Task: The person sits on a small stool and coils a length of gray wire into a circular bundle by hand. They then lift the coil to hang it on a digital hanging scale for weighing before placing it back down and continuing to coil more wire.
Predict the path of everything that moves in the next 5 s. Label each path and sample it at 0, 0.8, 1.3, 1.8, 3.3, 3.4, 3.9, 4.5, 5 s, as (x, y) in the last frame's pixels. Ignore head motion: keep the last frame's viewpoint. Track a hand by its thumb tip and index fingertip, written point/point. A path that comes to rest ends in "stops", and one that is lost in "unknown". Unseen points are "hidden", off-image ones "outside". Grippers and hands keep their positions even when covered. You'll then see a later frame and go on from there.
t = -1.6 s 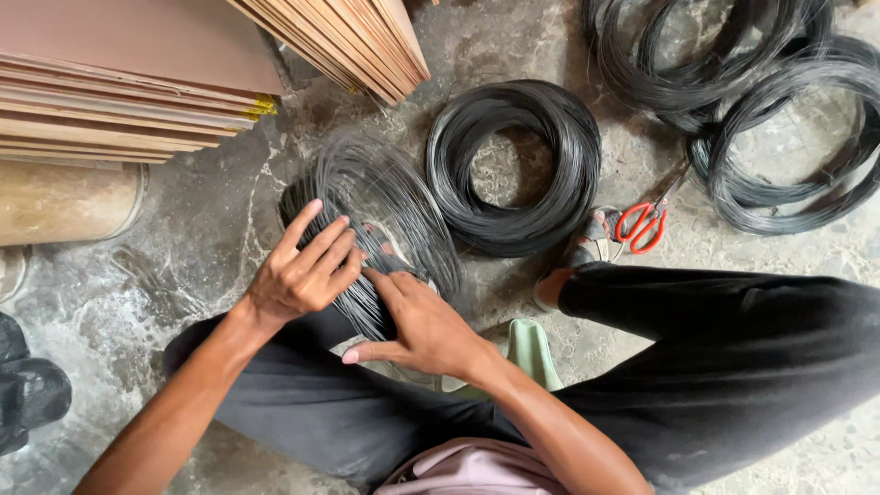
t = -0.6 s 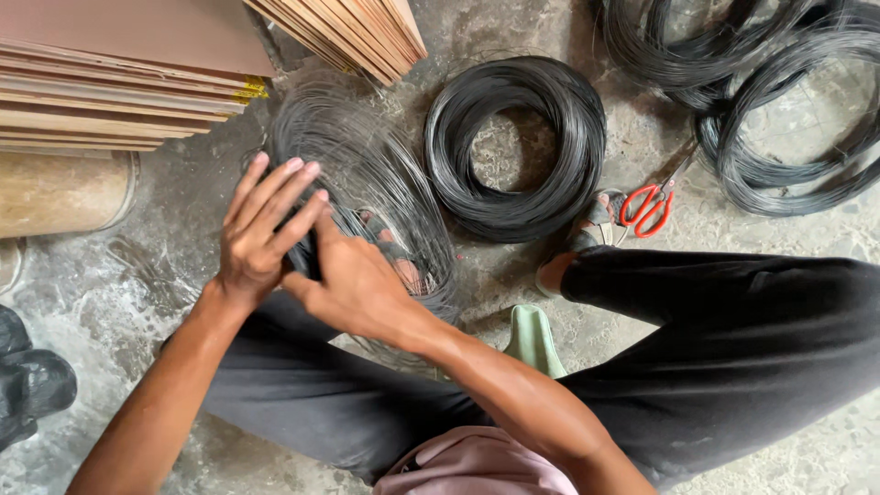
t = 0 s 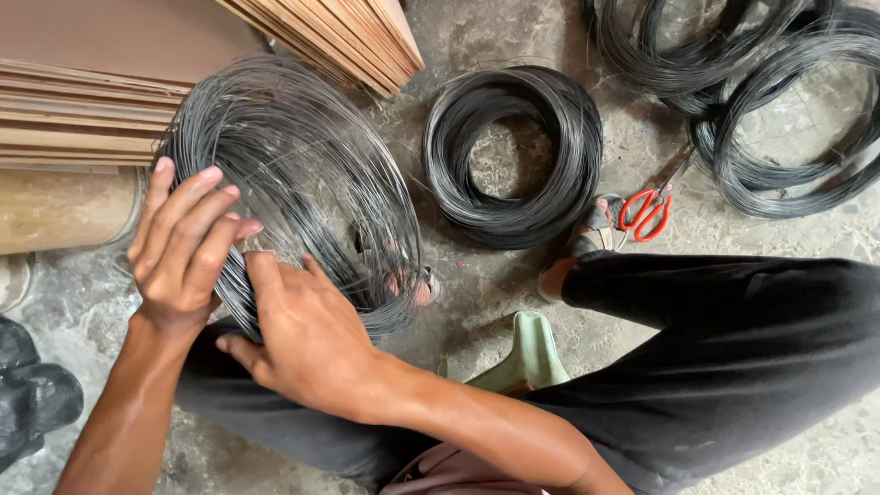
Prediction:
loose gray wire coil: (291, 199) (253, 190) (294, 222) (300, 253) (290, 250) (284, 245) (284, 251) (281, 252) (295, 236)
left hand: (258, 223)/(236, 223) (191, 203)/(168, 206) (251, 230)/(228, 227) (261, 244)/(239, 246) (273, 267)/(261, 267) (274, 265)/(262, 263) (268, 249)/(264, 258) (255, 254)/(250, 262) (277, 240)/(274, 247)
right hand: (228, 343)/(254, 277) (198, 350)/(212, 304) (255, 337)/(266, 305) (431, 192)/(433, 192) (461, 185)/(459, 177) (449, 194)/(432, 191) (404, 224)/(401, 224) (581, 140)/(582, 140) (455, 199)/(440, 198)

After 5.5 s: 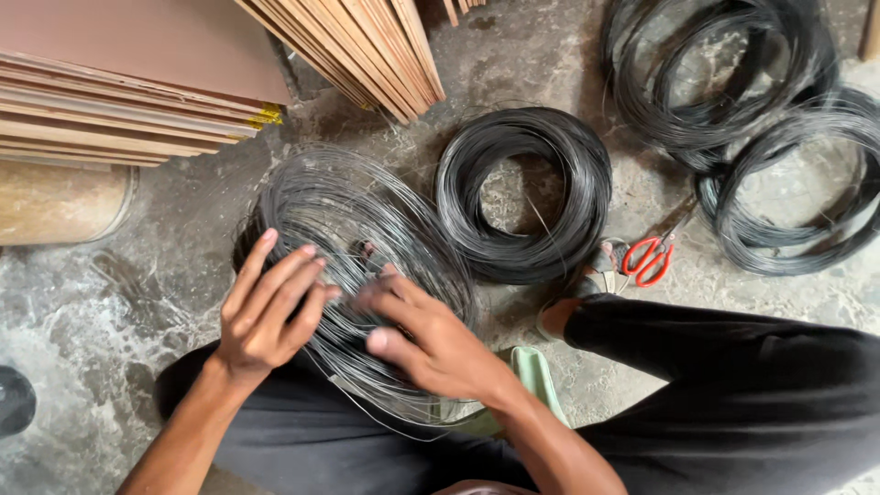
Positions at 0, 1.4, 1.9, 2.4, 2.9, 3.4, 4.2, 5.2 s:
loose gray wire coil: (357, 282) (351, 334) (363, 394) (395, 310) (376, 344) (321, 293) (292, 246) (222, 311)
left hand: (340, 283)/(326, 286) (271, 159)/(270, 126) (262, 246)/(208, 221) (277, 213)/(310, 180) (320, 239)/(318, 231) (324, 300)/(290, 309) (244, 299)/(250, 298) (237, 398)/(189, 384)
right hand: (368, 353)/(350, 304) (447, 289)/(441, 247) (359, 354)/(288, 226) (424, 273)/(430, 250) (388, 320)/(380, 289) (535, 154)/(538, 157) (446, 218)/(442, 181) (439, 231)/(428, 197)

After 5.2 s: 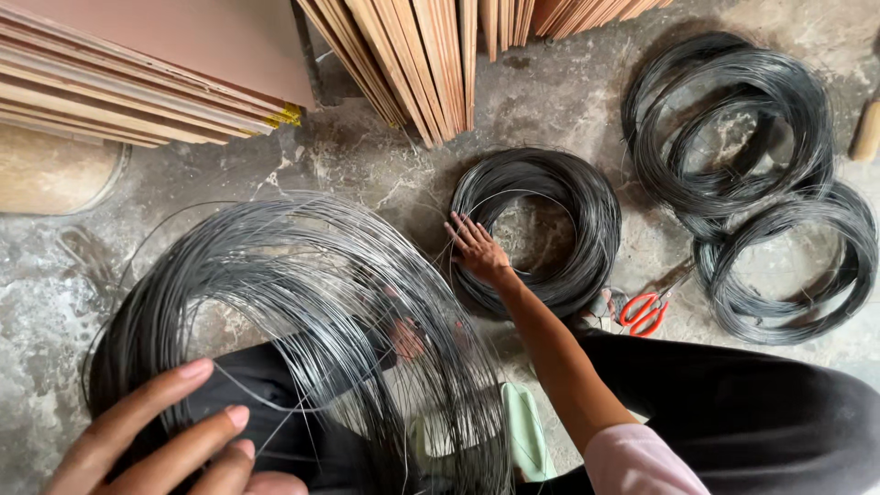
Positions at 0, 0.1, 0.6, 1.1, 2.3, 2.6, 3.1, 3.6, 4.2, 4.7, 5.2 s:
loose gray wire coil: (296, 360) (291, 361) (307, 388) (318, 436) (379, 453) (359, 433) (304, 421) (336, 419) (363, 399) (362, 392) (379, 434)
left hand: (309, 461)/(260, 443) (302, 458)/(249, 451) (305, 465)/(260, 472) outside (358, 494)/outside (328, 484)/outside (254, 441)/(239, 471) (319, 408)/(285, 437) (353, 392)/(341, 406) (356, 384)/(346, 396) (364, 426)/(336, 448)
right hand: (450, 259)/(445, 224) (451, 257)/(445, 224) (463, 248)/(445, 237) (470, 253)/(448, 239) (540, 159)/(538, 166) (556, 192)/(558, 193) (620, 232)/(621, 237) (623, 319)/(618, 266) (516, 308)/(507, 280) (540, 363)/(526, 303) (559, 218)/(545, 214)

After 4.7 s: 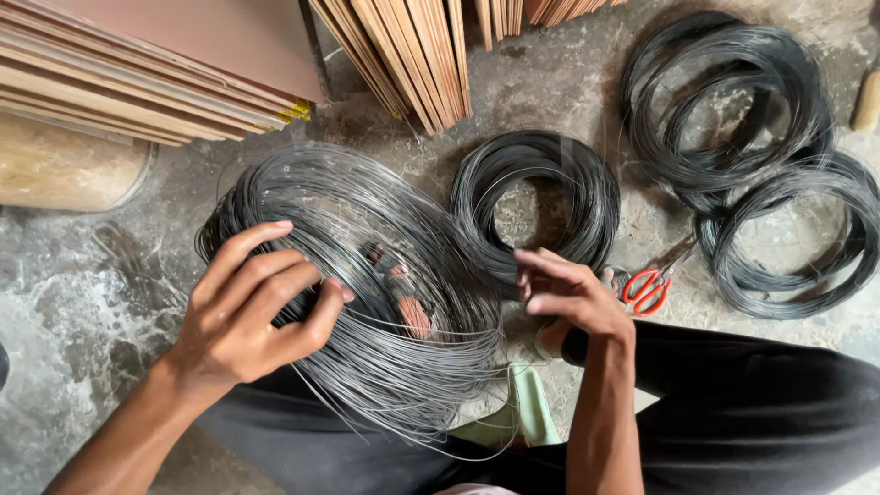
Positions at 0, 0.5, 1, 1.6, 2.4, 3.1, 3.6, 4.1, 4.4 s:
loose gray wire coil: (352, 289) (363, 312) (373, 370) (359, 354) (61, 144) outside hidden outside outside
left hand: (347, 283)/(338, 289) (350, 304)/(327, 320) (352, 321)/(350, 323) (274, 183)/(295, 125) unknown
right hand: (528, 309)/(515, 256) (550, 187)/(538, 185) (522, 229)/(511, 225) (269, 408)/(337, 254) unknown

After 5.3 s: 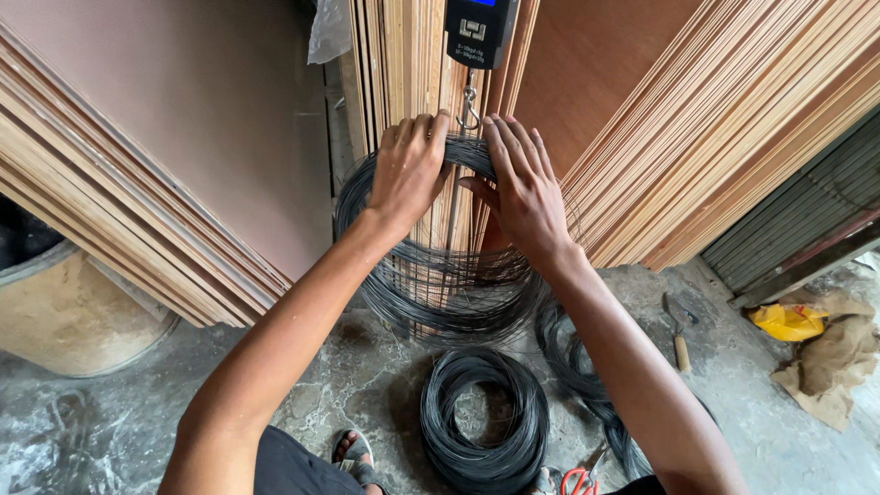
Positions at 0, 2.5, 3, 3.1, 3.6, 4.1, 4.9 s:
loose gray wire coil: (443, 237) (463, 227) (455, 236) (453, 251) (455, 389) (437, 383) (421, 387)
left hand: (423, 164)/(442, 115) (432, 113)/(462, 97) (426, 128)/(462, 101) (437, 142)/(474, 116) (458, 312)/(456, 308) (405, 353)/(403, 307) (419, 375)/(408, 365)
right hand: (456, 180)/(486, 119) (476, 189)/(497, 210) (497, 230)/(578, 190) (517, 217)/(598, 144) (490, 381)/(511, 345) (430, 390)/(442, 364) (457, 405)/(479, 385)

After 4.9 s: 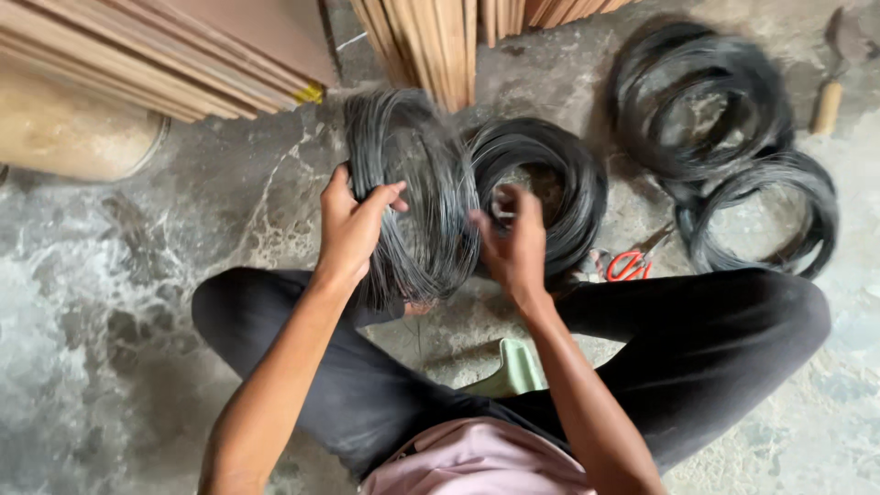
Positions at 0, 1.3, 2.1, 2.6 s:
loose gray wire coil: (410, 199) (434, 198) (417, 185) (411, 185)
left hand: (404, 184)/(386, 168) (402, 206)/(387, 186) (335, 181)/(333, 177) (326, 199)/(303, 189)
right hand: (472, 215)/(506, 185) (449, 246)/(424, 220) (490, 252)/(465, 218) (493, 206)/(467, 209)

